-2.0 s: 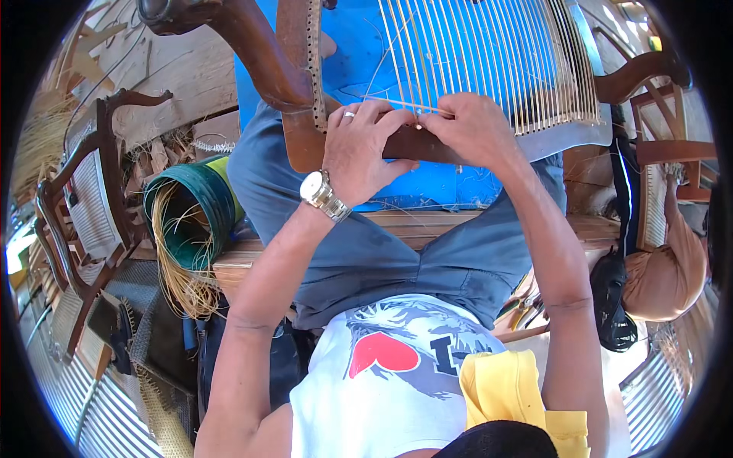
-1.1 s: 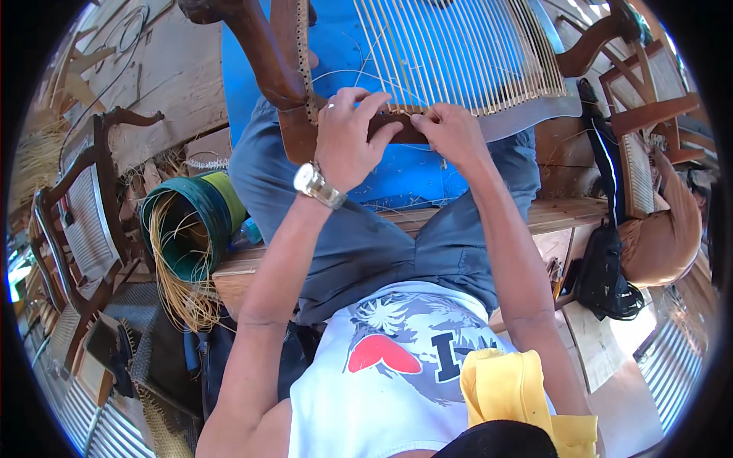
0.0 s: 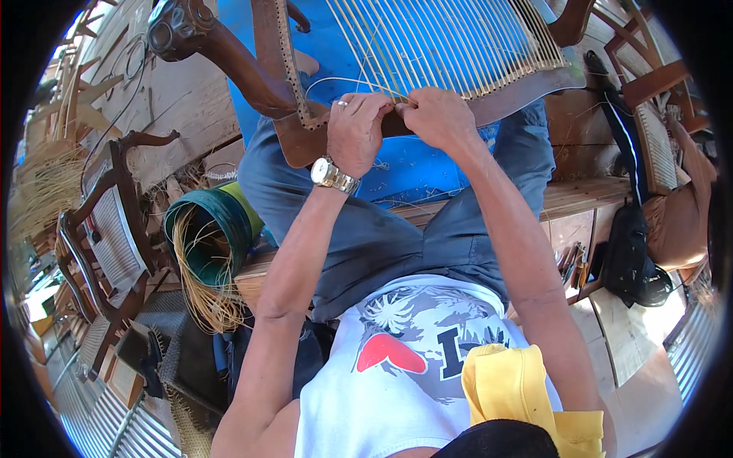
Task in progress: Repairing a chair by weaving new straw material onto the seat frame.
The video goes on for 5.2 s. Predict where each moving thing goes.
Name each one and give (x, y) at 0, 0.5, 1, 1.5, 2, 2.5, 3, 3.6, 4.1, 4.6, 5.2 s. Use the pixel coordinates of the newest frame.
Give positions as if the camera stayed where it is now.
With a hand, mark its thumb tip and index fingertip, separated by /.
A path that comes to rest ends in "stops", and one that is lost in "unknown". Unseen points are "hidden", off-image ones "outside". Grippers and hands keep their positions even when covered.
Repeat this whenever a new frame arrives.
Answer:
long thin cane strand: (355, 81) (356, 88) (345, 87) (354, 84) (465, 128) (431, 108) (438, 136) (433, 126) (291, 109) (194, 100) (210, 135)
left hand: (385, 109)/(388, 103) (383, 108)/(388, 104) (374, 114)/(378, 100) (395, 139)/(387, 102) (394, 130)/(373, 81) (360, 88)/(354, 85) (370, 118)/(392, 120) (361, 111)/(350, 104) (188, 131)/(181, 126) unknown
right hand: (404, 104)/(416, 109) (404, 108)/(413, 114) (401, 111)/(405, 118) (402, 109)/(404, 113) (576, 184)/(556, 181) (418, 153)/(416, 163) (377, 161)/(377, 154) (399, 167)/(404, 167) (433, 183)/(436, 177) (424, 170)/(428, 167) (494, 178)/(495, 170)

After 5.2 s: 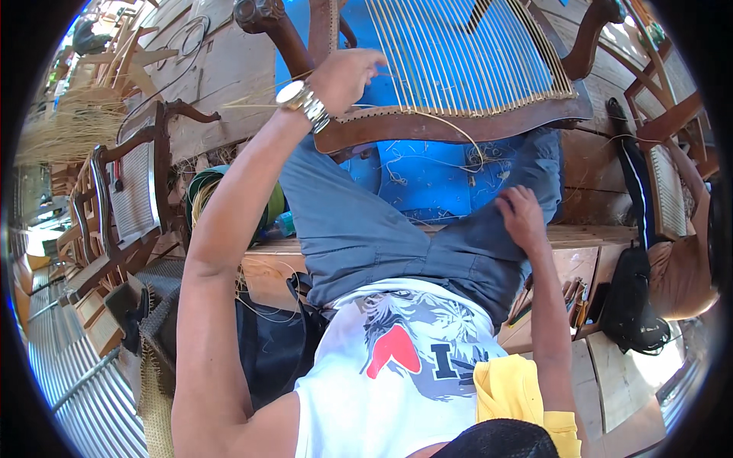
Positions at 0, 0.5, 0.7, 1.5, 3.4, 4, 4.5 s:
long thin cane strand: (258, 106) (282, 33) (310, 69) (310, 43) (424, 109) (452, 22) (472, 125)
left hand: (369, 69)/(379, 68) (378, 114)/(385, 112) (377, 121)/(390, 121) (383, 122)/(395, 121) (427, 101)/(427, 107) (426, 86)/(423, 93) (422, 96)/(419, 98)
right hand: (502, 201)/(504, 194) (510, 204)/(517, 203) (514, 203)/(521, 205) (518, 196)/(526, 203) (416, 112)/(418, 104) (412, 20)/outside (398, 77)/(405, 39)

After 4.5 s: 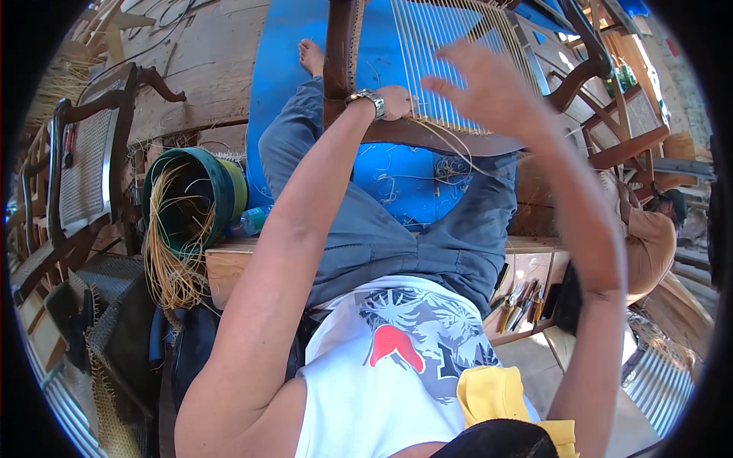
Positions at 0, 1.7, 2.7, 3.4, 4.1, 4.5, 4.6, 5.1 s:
long thin cane strand: (447, 140) (369, 52) (367, 56) (369, 45) (422, 33) (489, 36) (487, 27) (476, 18)
left hand: (405, 107)/(399, 109) (384, 93)/(381, 97) (387, 81)/(384, 87) (387, 76)/(384, 81) (412, 43)/(417, 50) (507, 81)/(508, 76) (517, 94)/(519, 83) (516, 97)/(521, 76)
right hand: (423, 87)/(432, 55) (463, 45)/(470, 39) (456, 153)/(456, 157) (456, 210)/(459, 216) (438, 23)/(430, 13) outside outside outside

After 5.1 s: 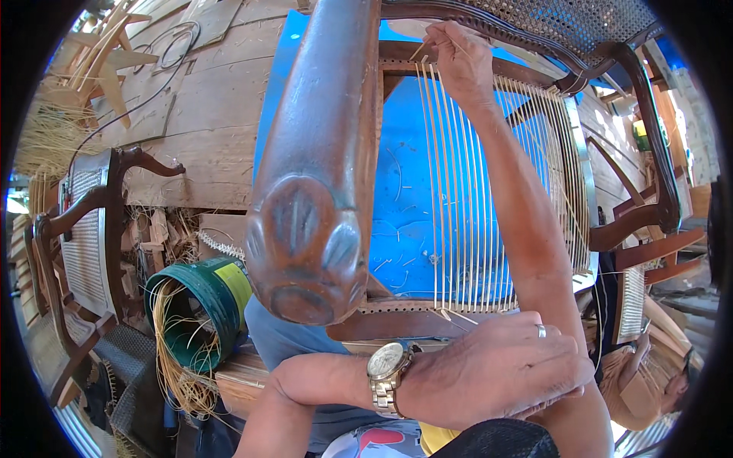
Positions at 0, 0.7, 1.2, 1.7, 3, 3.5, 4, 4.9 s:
long thin cane strand: (561, 195) (537, 183) (556, 217) (554, 230) (584, 235) (583, 184) (580, 196) (579, 204)
left hand: (553, 391)/(575, 370) (554, 289)/(564, 263) (428, 147)/(433, 151) (412, 92)/(419, 88) (407, 81)/(416, 78) (412, 90)/(417, 95) (404, 78)/(406, 86) (406, 84)/(412, 81)
right hand: (433, 29)/(432, 29) (415, 50)/(411, 45) (404, 52)/(404, 50) (404, 55)/(403, 45) (413, 63)/(399, 50) (410, 46)/(414, 42) (416, 71)/(415, 65) (420, 48)/(416, 42)

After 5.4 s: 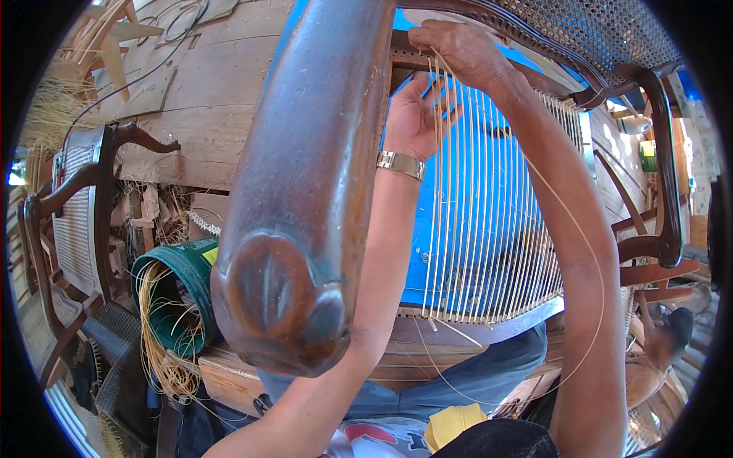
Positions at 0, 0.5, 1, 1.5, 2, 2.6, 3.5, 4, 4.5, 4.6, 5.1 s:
long thin cane strand: (578, 229) (578, 233) (577, 243) (578, 247) (573, 255) (580, 263) (585, 256) (577, 257) (487, 280) (523, 310) (412, 300)
left hand: (419, 74)/(432, 74) (410, 73)/(428, 71) (405, 74)/(425, 68) (406, 73)/(426, 65) (407, 72)/(427, 69) (404, 69)/(432, 66) (402, 66)/(435, 63) (401, 70)/(428, 68) (420, 154)/(414, 135) (410, 251)/(399, 196) (400, 239)/(397, 234)
right hand: (428, 38)/(425, 31) (421, 45)/(418, 38) (425, 52)/(418, 41) (429, 55)/(421, 44) (434, 61)/(424, 47) (427, 48)/(405, 37) (424, 35)/(413, 23) (437, 32)/(432, 22) (609, 164)/(616, 156) (594, 214)/(598, 206) (434, 355)/(450, 349)

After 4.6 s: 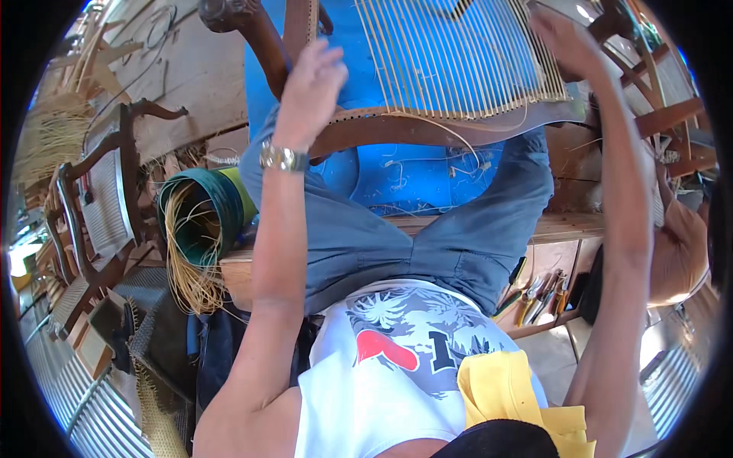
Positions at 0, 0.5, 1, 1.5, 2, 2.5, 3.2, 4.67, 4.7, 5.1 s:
dark wooden armchair with partly caned seat: (435, 52) (435, 52) (398, 53) (400, 37) (402, 35) (403, 44) stops
long thin cane strand: (510, 128) (388, 134) (409, 126) (414, 118) (472, 92) (471, 92) (450, 91) (461, 99) (455, 94) (442, 111)
left hand: (340, 59)/(329, 40) (349, 75)/(350, 78) (376, 89)/(363, 77) (381, 80)/(362, 63) (368, 92)/(368, 77) (404, 76)/(400, 70) (390, 75)/(381, 68) (362, 40)/(348, 39) (370, 48)/(360, 46) (373, 91)/(353, 79)
right hand: (523, 13)/(528, 11) (414, 164)/(420, 142) (438, 96)/(463, 64) (438, 116)/(463, 91) (408, 105)/(414, 98) (430, 89)/(439, 85) (477, 106)/(487, 106) (403, 94)/(397, 93) (402, 99)/(396, 96) (399, 108)/(409, 107)

